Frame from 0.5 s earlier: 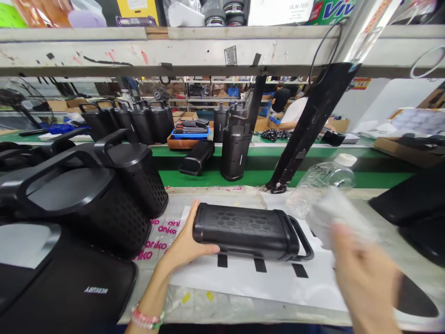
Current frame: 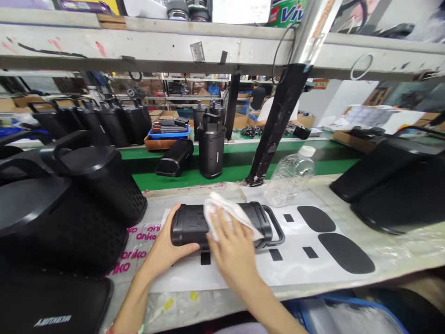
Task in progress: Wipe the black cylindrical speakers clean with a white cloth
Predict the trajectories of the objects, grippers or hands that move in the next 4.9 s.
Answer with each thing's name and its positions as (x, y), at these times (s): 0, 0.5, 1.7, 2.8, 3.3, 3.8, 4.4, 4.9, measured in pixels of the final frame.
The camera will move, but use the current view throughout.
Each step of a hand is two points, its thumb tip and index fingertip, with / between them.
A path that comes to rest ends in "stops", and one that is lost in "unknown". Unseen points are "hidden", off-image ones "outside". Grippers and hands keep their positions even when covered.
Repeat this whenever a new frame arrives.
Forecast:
black cylindrical speaker with handle: (221, 227) (222, 227) (218, 230) (220, 231) (222, 232) (216, 250) (222, 248) (225, 237)
white cloth: (228, 212) (278, 203) (198, 221) (208, 239) (197, 251) (256, 210) (241, 219) (274, 224)
left hand: (195, 241)/(179, 205) (184, 238)/(174, 211) (183, 258)/(169, 224) unknown
right hand: (211, 233)/(210, 213) (273, 203)/(264, 214) (188, 239)/(185, 219) (184, 261)/(181, 234) (192, 291)/(178, 272) (258, 233)/(250, 216) (210, 224)/(211, 214) unknown

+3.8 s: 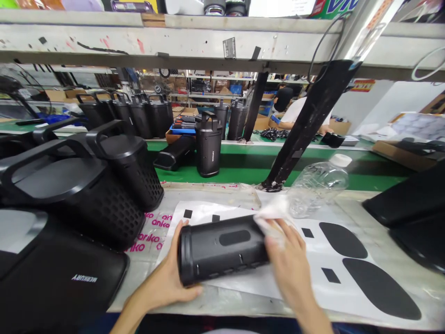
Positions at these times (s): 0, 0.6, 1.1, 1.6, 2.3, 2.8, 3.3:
black cylindrical speaker with handle: (226, 249) (232, 248) (236, 238) (232, 232) (235, 233) (238, 237) (241, 249)
white cloth: (273, 215) (256, 222) (291, 234) (327, 246) (298, 230) (304, 247) (312, 267)
left hand: (194, 281)/(177, 224) (196, 284)/(177, 226) (195, 273)/(180, 216) (185, 242)/(180, 212) (182, 234)/(180, 219) (180, 242)/(178, 225) (184, 238)/(179, 216)
right hand: (273, 240)/(265, 221) (223, 222)/(224, 213) unknown

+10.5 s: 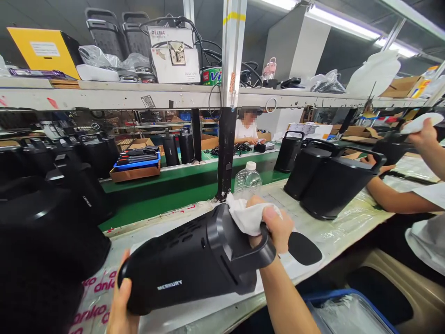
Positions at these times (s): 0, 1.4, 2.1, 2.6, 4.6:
black cylindrical speaker with handle: (195, 263) (156, 260) (158, 260) (160, 259) (198, 229)
white cloth: (249, 214) (197, 207) (199, 201) (202, 202) (250, 196)
left hand: (125, 270)/(125, 255) (164, 240)/(162, 193) (170, 236)/(165, 192) (173, 233)/(167, 192) (98, 273)/(128, 246)
right hand: (260, 206)/(263, 227) (180, 211)/(196, 219) (181, 211)/(193, 215) (184, 209)/(199, 213) (241, 171)/(234, 184)

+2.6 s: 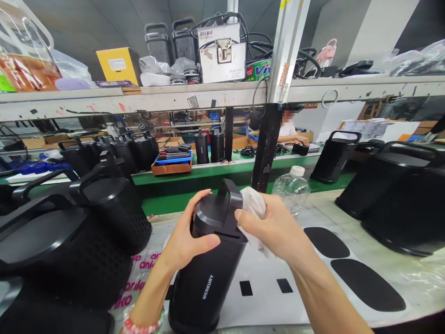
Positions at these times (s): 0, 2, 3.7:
black cylindrical speaker with handle: (209, 260) (242, 235) outside
white cloth: (253, 209) (310, 210) hidden
left hand: (220, 236)/(210, 191) (150, 256)/(173, 237) unknown
right hand: (233, 213)/(250, 220) (299, 177)/(287, 192) outside

